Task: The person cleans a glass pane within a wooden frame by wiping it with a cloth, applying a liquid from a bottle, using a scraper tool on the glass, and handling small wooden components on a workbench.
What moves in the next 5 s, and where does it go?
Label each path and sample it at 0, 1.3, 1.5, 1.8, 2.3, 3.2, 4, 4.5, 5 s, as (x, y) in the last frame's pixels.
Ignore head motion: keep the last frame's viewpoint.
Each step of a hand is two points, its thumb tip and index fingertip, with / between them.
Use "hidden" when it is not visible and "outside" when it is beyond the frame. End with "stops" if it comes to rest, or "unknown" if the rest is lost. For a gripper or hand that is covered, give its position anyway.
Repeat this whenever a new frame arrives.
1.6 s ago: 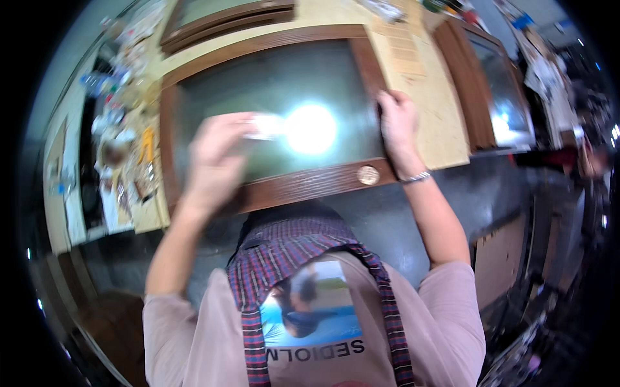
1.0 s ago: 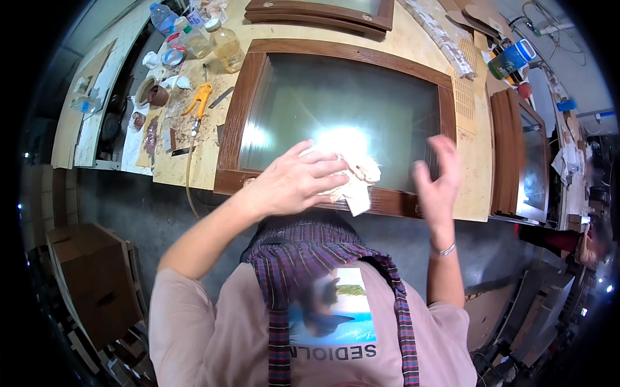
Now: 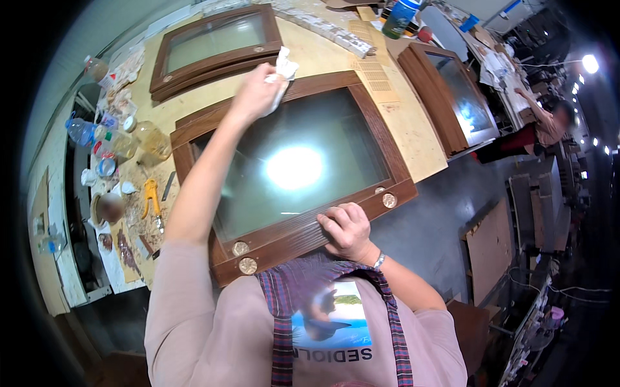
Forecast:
white cloth rag: (279, 77) (299, 184) (299, 184) (299, 184) (309, 172) (386, 170) (360, 173) (363, 174) (336, 200)
yellow air blow gun: (151, 195) (151, 195) (154, 193) (151, 185) (226, 210) (207, 263) (253, 184) (234, 298) (242, 335)
left hand: (282, 83)/(279, 76) (172, 198)/(169, 189) (162, 217)/(155, 212) (160, 198)/(150, 193) (236, 228)/(227, 197) (222, 278)/(208, 257) (270, 204)/(254, 196) (243, 310)/(231, 292) (256, 345)/(241, 324)
right hand: (326, 231)/(322, 216) (335, 231)/(330, 212) (337, 228)/(332, 211) (336, 232)/(334, 211) (285, 226)/(278, 194) (375, 185)/(373, 169) (364, 177)/(361, 165) (363, 185)/(352, 174) (350, 216)/(331, 211)

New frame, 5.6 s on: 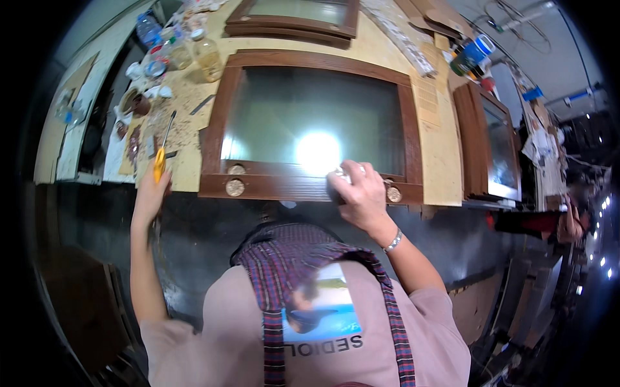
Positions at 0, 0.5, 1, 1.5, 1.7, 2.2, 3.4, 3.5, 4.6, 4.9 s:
white cloth rag: (342, 175) (346, 175) (199, 115) (187, 103) (176, 119) (161, 162) (188, 117) (188, 100) (318, 121) (338, 140)
wood-framed glass cabinet door: (316, 121) (316, 121) (319, 132) (313, 50) (326, 33) (330, 110) (314, 136) (314, 136) (307, 131) (312, 131)
yellow air blow gun: (160, 163) (195, 123) stops
left hand: (169, 172)/(166, 165) (203, 111)/(194, 97) (187, 115)/(192, 97) (165, 90)/(173, 82) (161, 105)/(166, 93) (146, 155)/(149, 143) (185, 104)/(184, 90) (185, 89)/(180, 75) (316, 132)/(328, 120) (294, 149)/(306, 128)
right hand: (347, 194)/(332, 178) (337, 187)/(334, 163) (328, 201)/(330, 175) (387, 38)/(401, 18) outside (357, 34)/(364, 44) (396, 103)/(411, 116) (396, 102)/(410, 115) (399, 97)/(403, 108) (404, 100)/(413, 97)

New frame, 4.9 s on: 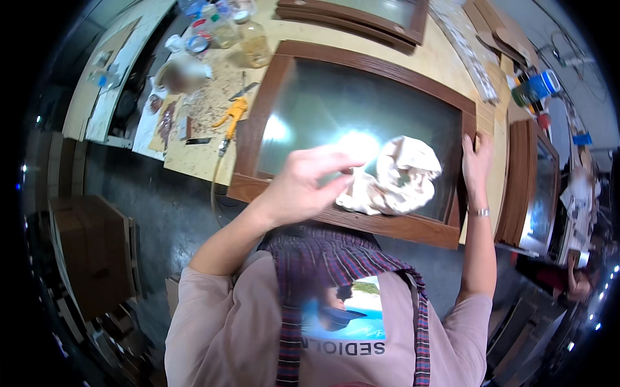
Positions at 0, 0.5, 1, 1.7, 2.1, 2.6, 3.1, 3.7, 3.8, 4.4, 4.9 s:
white cloth rag: (392, 179) (373, 180) (318, 173) (314, 171) (321, 165) (316, 167) (465, 181) (455, 208) (461, 223) (447, 282) (470, 193)
small grey sanding block: (184, 129) (189, 128) (229, 143) (275, 24) (276, 27) (219, 198) (247, 199) (440, 202) (480, 213) (491, 162) (336, 69)
left hand: (343, 183)/(361, 163) (187, 135)/(185, 136) (239, 156)/(247, 135) (279, 33)/(283, 22) (281, 36)/(288, 24) (217, 208)/(223, 188) (252, 207)/(240, 195) (410, 200)/(431, 179) (442, 203)/(465, 191) (469, 146)/(479, 143) (336, 74)/(339, 60)
right hand: (468, 135)/(477, 132) (386, 187)/(391, 170) (308, 190)/(321, 162) (305, 189)/(314, 164) (314, 179)/(321, 156) (313, 178)/(313, 156) (467, 180)/(469, 168) (451, 212)/(459, 204) (458, 223)/(463, 217) (444, 278)/(449, 276) (467, 194)/(475, 184)

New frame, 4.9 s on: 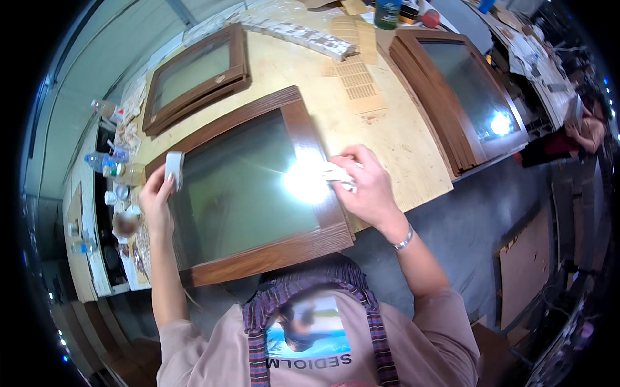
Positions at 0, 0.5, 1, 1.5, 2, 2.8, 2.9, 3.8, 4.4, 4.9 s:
white cloth rag: (339, 174) (311, 255) (308, 255) (293, 241) (191, 230) (268, 100) (278, 105) (258, 119) (153, 169) (133, 202)
small grey sanding block: (174, 170) (274, 147) (310, 161) (149, 251) (149, 256) stops
left hand: (171, 178)/(170, 164) (274, 159)/(270, 142) (300, 174)/(303, 157) (151, 252)/(152, 248) (175, 262)/(161, 228) (251, 105)/(265, 97) (293, 123)/(310, 121) (272, 138)/(279, 123) (157, 164)/(156, 157) (135, 207)/(135, 199)
right hand: (337, 179)/(336, 162) (316, 259)/(308, 244) (315, 261)/(306, 243) (296, 247)/(287, 234) (189, 234)/(190, 213) (268, 248)/(275, 251) (268, 248)/(274, 250) (271, 249)/(273, 250) (271, 245)/(275, 249) (272, 233)/(280, 232)

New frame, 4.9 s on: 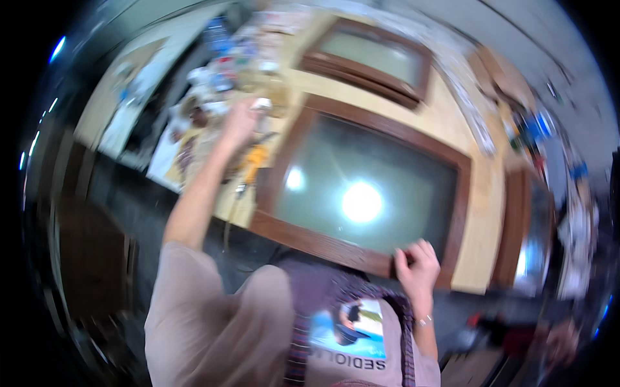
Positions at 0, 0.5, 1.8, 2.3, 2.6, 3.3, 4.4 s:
white cloth rag: (262, 106) (373, 174) (358, 196) (336, 202) (222, 176) (322, 177) (251, 211)
wood-framed glass cabinet door: (368, 189) (384, 141) (380, 124) (401, 162) (366, 190) (376, 198) (358, 197)
left hand: (260, 112)/(266, 106) (378, 194)/(377, 193) (353, 207)/(351, 186) (342, 219)/(344, 189) (213, 169)/(208, 152) (306, 182)/(321, 158) (240, 215)/(243, 205)
right hand: (400, 252)/(407, 256) (377, 104)/(389, 107) (375, 100)/(388, 100) (372, 113)/(389, 113) (352, 124)/(374, 125) (355, 130)/(378, 129) (300, 253)/(291, 223)

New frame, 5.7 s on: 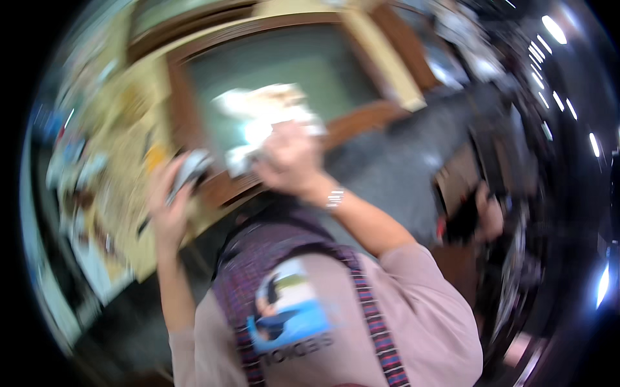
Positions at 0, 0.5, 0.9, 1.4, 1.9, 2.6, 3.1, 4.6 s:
white cloth rag: (266, 118) (243, 125) (254, 105) (255, 114) (258, 112) (253, 113) (204, 188) (307, 24)
wood-framed glass cabinet door: (281, 87) (281, 87) (281, 87) (281, 87) (281, 87) (281, 87) (281, 87) (266, 89)
small grey sanding block: (191, 172) (177, 213) (175, 208) (175, 223) (190, 243) (142, 199) (111, 250) hidden
left hand: (188, 185)/(185, 160) (168, 218)/(164, 197) (163, 207)/(158, 183) (176, 233)/(165, 210) (199, 250)/(187, 228) (150, 200)/(140, 180) (208, 203)/(208, 172) (303, 41)/(298, 19)
right hand: (260, 163)/(270, 150) (231, 167)/(242, 161) (251, 121)/(249, 117) (267, 125)/(266, 114) (273, 122)/(269, 111) (270, 121)/(266, 110) (185, 190)/(188, 154) (341, 89)/(343, 69)

